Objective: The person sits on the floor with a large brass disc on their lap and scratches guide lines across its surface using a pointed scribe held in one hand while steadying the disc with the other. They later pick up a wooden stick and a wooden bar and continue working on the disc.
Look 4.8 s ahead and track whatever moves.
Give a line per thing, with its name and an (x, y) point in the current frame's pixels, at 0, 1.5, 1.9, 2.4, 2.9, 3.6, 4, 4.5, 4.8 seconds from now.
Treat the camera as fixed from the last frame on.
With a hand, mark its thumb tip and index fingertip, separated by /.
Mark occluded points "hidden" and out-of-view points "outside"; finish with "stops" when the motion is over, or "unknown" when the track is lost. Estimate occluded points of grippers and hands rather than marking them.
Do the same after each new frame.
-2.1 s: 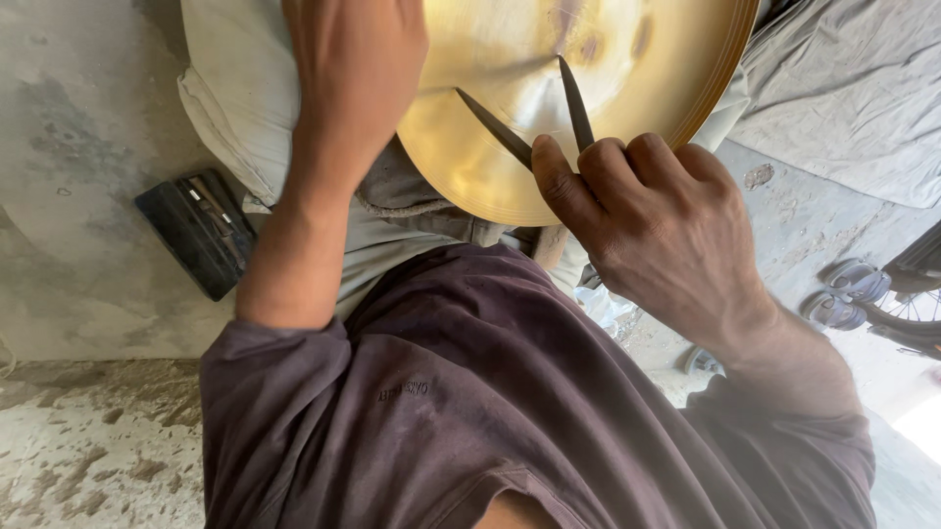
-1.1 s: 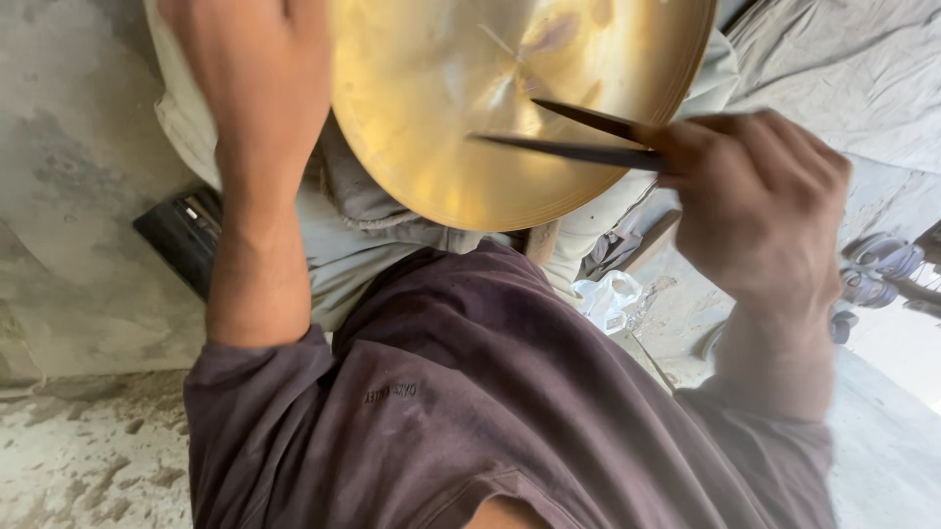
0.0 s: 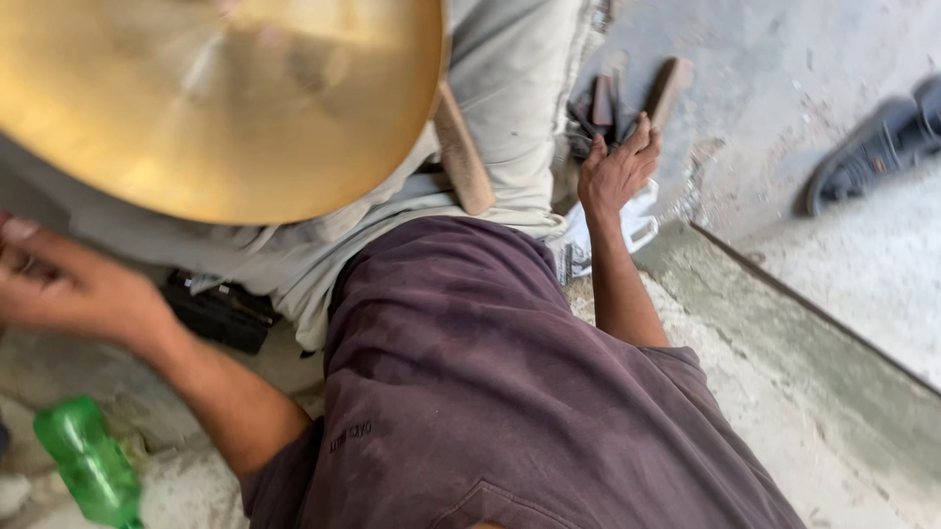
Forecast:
large brass disc: (221, 71) hidden (216, 105) (205, 86) (200, 83) (212, 94) (211, 92) stops
metal divider compass: (606, 129) (529, 161) hidden hidden hidden hidden hidden hidden hidden
pointed metal scribe: hidden (697, 77) (481, 112) (337, 64) (277, 33) (300, 57) stops
right hand: (599, 96)/(660, 65) (696, 74)/(645, 84) (457, 79)/(463, 50) (291, 56)/(309, 44) (247, 34)/(247, 20) (277, 53)/(270, 44) stops

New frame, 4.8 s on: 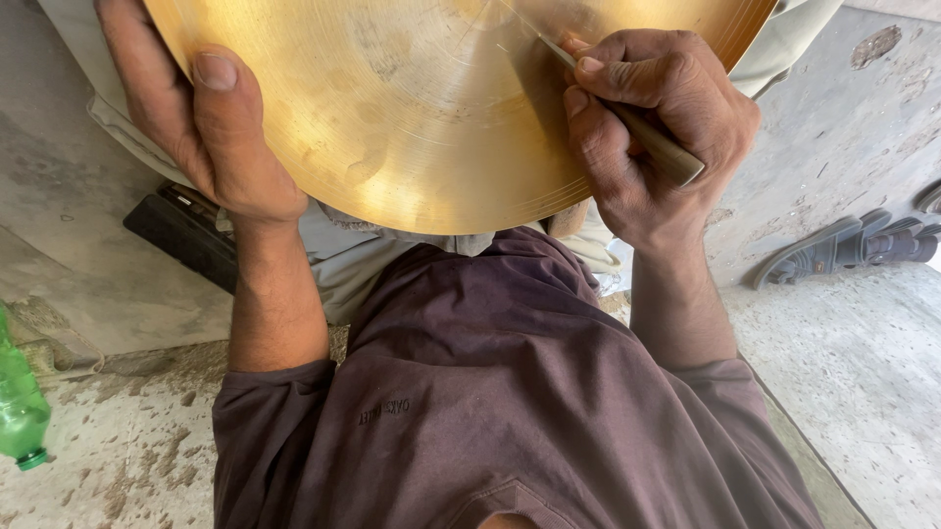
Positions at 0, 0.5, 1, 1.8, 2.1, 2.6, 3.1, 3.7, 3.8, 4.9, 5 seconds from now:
large brass disc: (456, 73) (457, 73) (455, 76) (460, 76) (465, 80) (468, 83) (463, 87) (444, 91) stops
pointed metal scribe: (619, 106) (620, 106) (613, 120) (592, 160) (581, 174) (573, 194) (630, 78) (605, 53) (605, 50) (596, 63) (597, 59)
left hand: (221, 82)/outside (219, 83)/outside (215, 80)/outside (216, 72)/outside (219, 68)/outside (217, 65)/(204, 4) (218, 64)/(220, 31) (213, 64)/(214, 32) (211, 60)/(221, 41) (213, 69)/(223, 47) (214, 69)/(225, 48)
right hand: (585, 86)/(594, 81) (584, 82)/(594, 76) (583, 92)/(584, 90) (559, 121)/(561, 126) (552, 141)/(550, 143) (545, 165)/(543, 163) (602, 74)/(584, 62) (567, 34)/(538, 36) (567, 34)/(538, 39) (560, 51)/(554, 42) (558, 55)/(557, 42)

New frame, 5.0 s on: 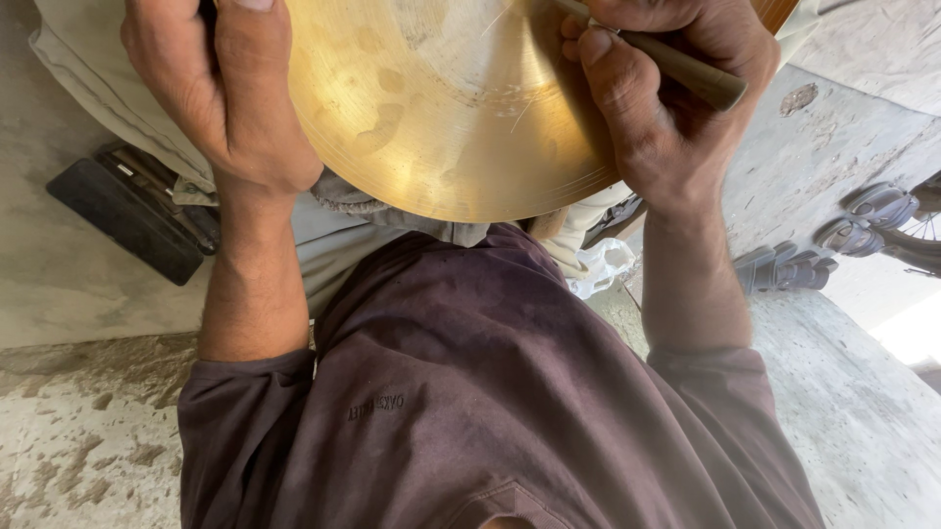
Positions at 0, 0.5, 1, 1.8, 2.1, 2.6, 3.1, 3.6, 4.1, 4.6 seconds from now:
large brass disc: (479, 66) (479, 67) (480, 64) (489, 64) (486, 59) (487, 64) (480, 69) (486, 64) (482, 60) (520, 66)
pointed metal scribe: (647, 46) (634, 61) (626, 83) (614, 128) (604, 136) (598, 64) (585, 80) (589, 103) (598, 130) (793, 127)
left hand: outside (247, 0)/outside outside outside outside outside (255, 4)/outside outside outside (318, 95)/(214, 10)
right hand: (613, 36)/(606, 26) (618, 53)/(601, 41) (588, 76)/(586, 70) (581, 119)/(576, 120) (577, 132)/(569, 133) (570, 59)/(565, 58) (547, 74)/(552, 74) (571, 104)/(557, 109) (573, 132)/(582, 135) (764, 98)/(775, 90)

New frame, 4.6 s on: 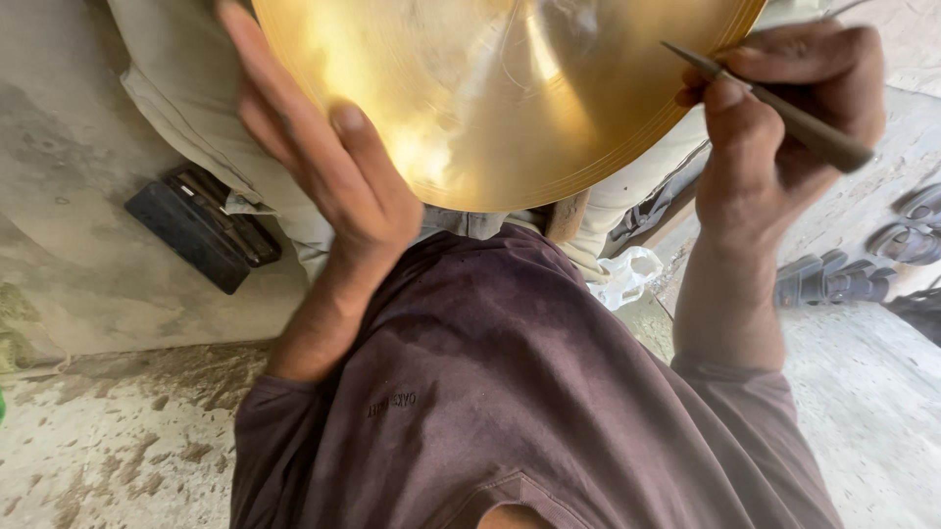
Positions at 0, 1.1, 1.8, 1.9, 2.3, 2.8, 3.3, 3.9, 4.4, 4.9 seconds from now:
large brass disc: (503, 62) (464, 70) (468, 45) (466, 42) (461, 20) outside (455, 70) (455, 70) (455, 70) (463, 52)
pointed metal scribe: (767, 103) (592, 38) (583, 49) (581, 45) (581, 56) (596, 61) (603, 55) (593, 55) (594, 50) (576, 39)
left hand: (338, 100)/(256, 32) (292, 103)/(221, 17) (293, 108)/(227, 13) (293, 108)/(224, 12) (294, 107)/(246, 19) (318, 117)/(254, 30) (505, 486)/(517, 441) outside (490, 501)/(482, 496) (294, 145)/(202, 99)
right hand: (737, 79)/(747, 71) (564, 32)/(545, 39) (562, 43)/(543, 40) (560, 42)/(542, 40) (566, 56)/(553, 50) (580, 78)/(578, 58) (587, 75)/(580, 56) (570, 53)/(546, 51) (555, 47)/(546, 30) (539, 40)/(537, 24)

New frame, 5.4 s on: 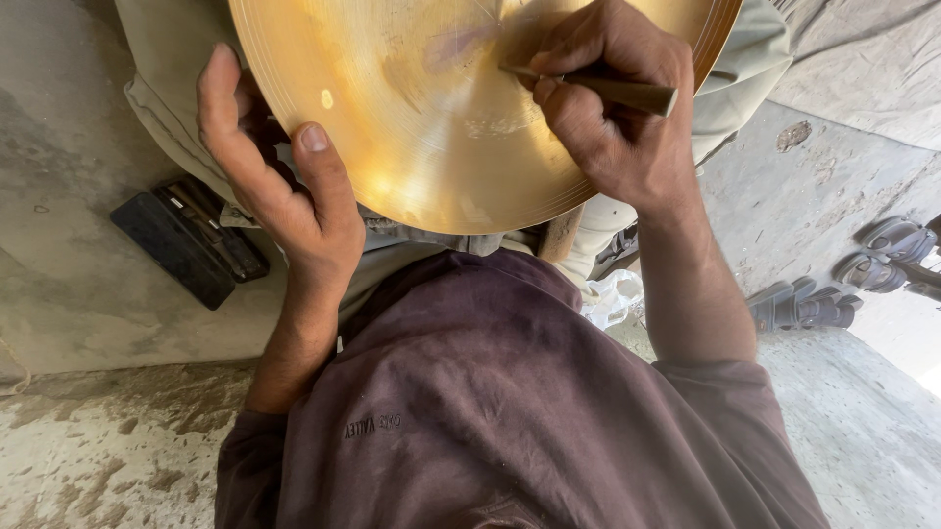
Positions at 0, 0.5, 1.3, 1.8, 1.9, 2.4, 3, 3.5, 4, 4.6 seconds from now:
large brass disc: (478, 71) (480, 70) (479, 77) (472, 75) (469, 77) (465, 78) (467, 79) (466, 82) (469, 87) (475, 85)
pointed metal scribe: (588, 84) (584, 104) (578, 145) (619, 135) (605, 128) (610, 115) (607, 131) (590, 157) (574, 179) (606, 152)
left hand: (307, 137)/(230, 77) (307, 133)/(230, 69) (305, 134)/(229, 71) (306, 131)/(229, 64) (307, 132)/(230, 65) (306, 133)/(236, 61) (305, 134)/(232, 56) (303, 135)/(234, 60) (306, 135)/(234, 56) (490, 390)/(500, 297)
right hand: (562, 81)/(558, 80) (559, 101)/(554, 96) (561, 155)/(551, 147) (590, 116)/(604, 110) (580, 115)/(598, 108) (573, 102)/(591, 94) (572, 108)/(588, 110) (563, 134)/(574, 135) (546, 153)/(555, 154) (570, 134)/(585, 129)

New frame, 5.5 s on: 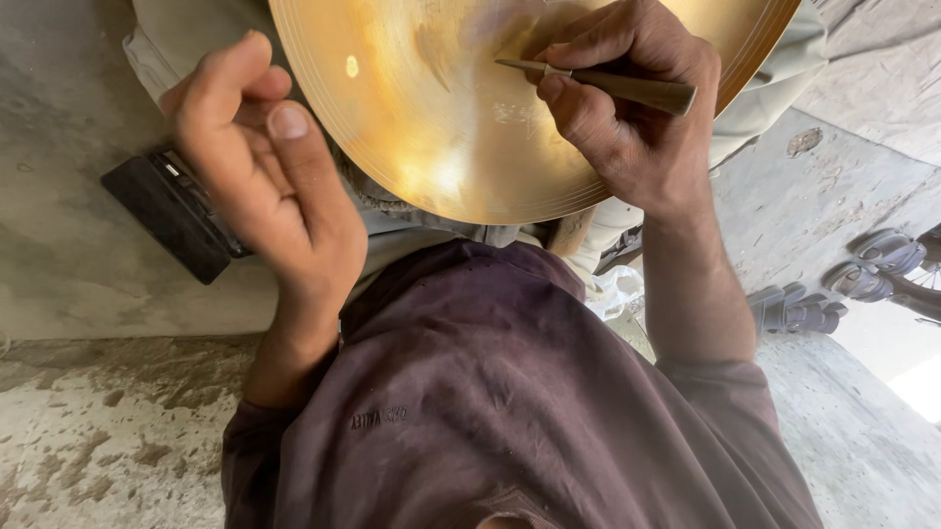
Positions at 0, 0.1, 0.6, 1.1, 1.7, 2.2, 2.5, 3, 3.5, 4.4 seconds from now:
large brass disc: (522, 66) (522, 66) (519, 66) (521, 66) (521, 69) (544, 75) (551, 79) (564, 86) (551, 74) (548, 76)
pointed metal scribe: (597, 81) (596, 80) (593, 88) (599, 105) (608, 129) (795, 131) (737, 191) (654, 175) (632, 117) (616, 165)
left hand: (289, 105)/(253, 51) (318, 102)/(276, 46) (349, 102)/(295, 47) (351, 101)/(293, 44) (349, 100)/(293, 45) outside unknown
right hand: (557, 77)/(568, 68) (556, 78)/(567, 66) (555, 88)/(562, 84) (564, 113)/(574, 108) (571, 137)/(584, 132) (760, 103)/(764, 98) (717, 165)/(719, 160) (633, 164)/(633, 143) (600, 114)/(608, 102) (591, 163)/(601, 157)

